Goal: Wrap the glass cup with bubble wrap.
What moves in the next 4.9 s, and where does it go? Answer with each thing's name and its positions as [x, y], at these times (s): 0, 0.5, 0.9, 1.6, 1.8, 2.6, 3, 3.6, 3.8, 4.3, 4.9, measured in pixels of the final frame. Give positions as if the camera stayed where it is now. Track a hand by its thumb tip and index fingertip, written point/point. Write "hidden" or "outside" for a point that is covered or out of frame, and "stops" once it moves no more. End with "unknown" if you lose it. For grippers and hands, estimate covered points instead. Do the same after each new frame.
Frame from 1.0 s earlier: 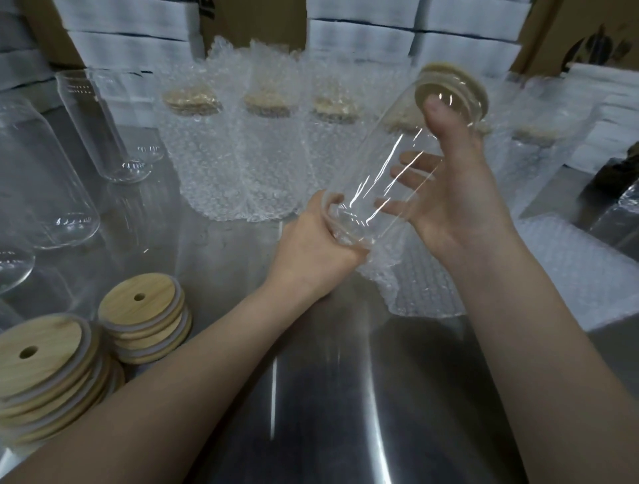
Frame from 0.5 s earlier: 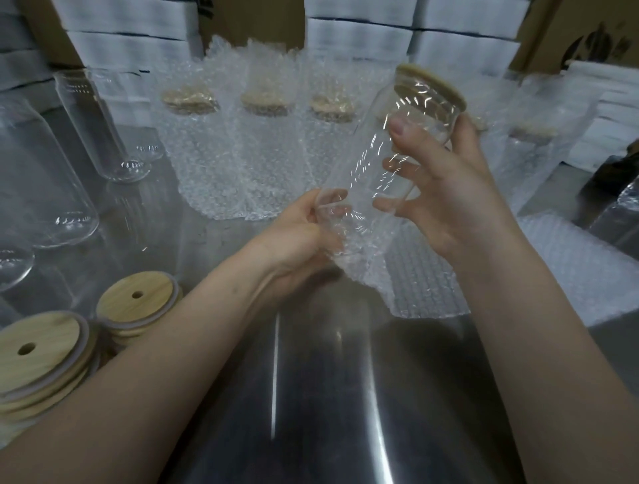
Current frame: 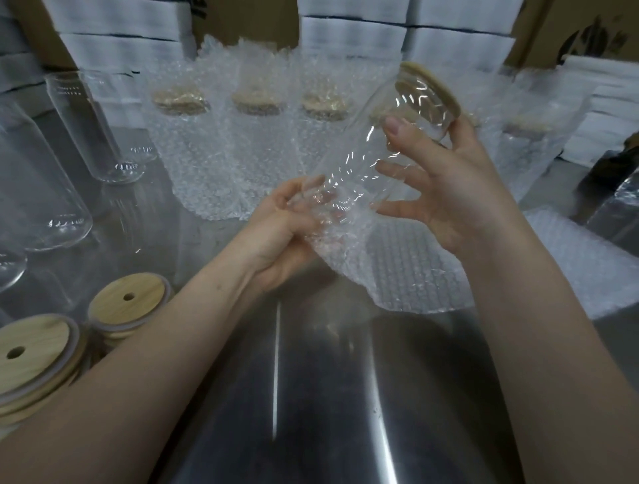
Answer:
glass cup with bamboo lid: [382, 155] [376, 161] [388, 160] [344, 185] [363, 173] [351, 189] [341, 195] [337, 206] [337, 207] [333, 209] [337, 205]
bubble wrap pouch: [391, 257] [380, 256] [370, 252] [328, 250] [340, 233] [341, 212] [338, 217] [339, 191] [338, 192] [334, 196] [337, 202]
left hand: [320, 235]/[327, 180] [362, 214]/[314, 173] [366, 233]/[331, 188] [369, 204]/[301, 133] [384, 240]/[307, 126] [371, 212]/[332, 185] [346, 221]/[337, 178] [314, 163]/[304, 148] [314, 154]/[306, 155] [296, 149]/[288, 128] [307, 171]/[315, 149]
right hand: [382, 125]/[409, 101] [370, 133]/[422, 113] [382, 123]/[438, 109] [326, 168]/[374, 125] [339, 153]/[395, 114] [321, 166]/[385, 123] [377, 125]/[366, 124] [376, 149]/[359, 143] [380, 140]/[377, 136] [395, 153]/[389, 136] [362, 144]/[379, 152]

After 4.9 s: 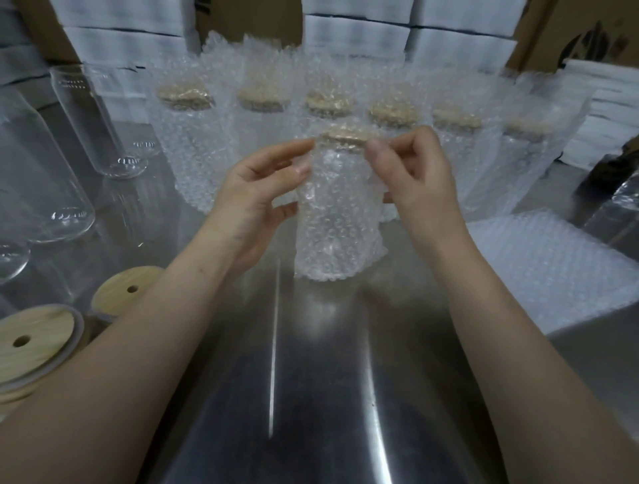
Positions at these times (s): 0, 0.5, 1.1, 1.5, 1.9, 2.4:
glass cup with bamboo lid: [339, 203] [364, 199] [363, 195] [337, 188] [303, 169] [299, 171]
bubble wrap pouch: [339, 200] [359, 201] [357, 195] [331, 188] [298, 169] [294, 167]
left hand: [310, 169]/[319, 147] [350, 273]/[325, 188] [356, 263]/[329, 190] [363, 226]/[275, 155] [323, 201]/[266, 144] [307, 197]/[264, 150]
right hand: [365, 142]/[382, 151] [356, 145]/[414, 138] [351, 156]/[413, 140] [320, 165]/[378, 147] [280, 130]/[339, 125] [268, 144]/[326, 126]

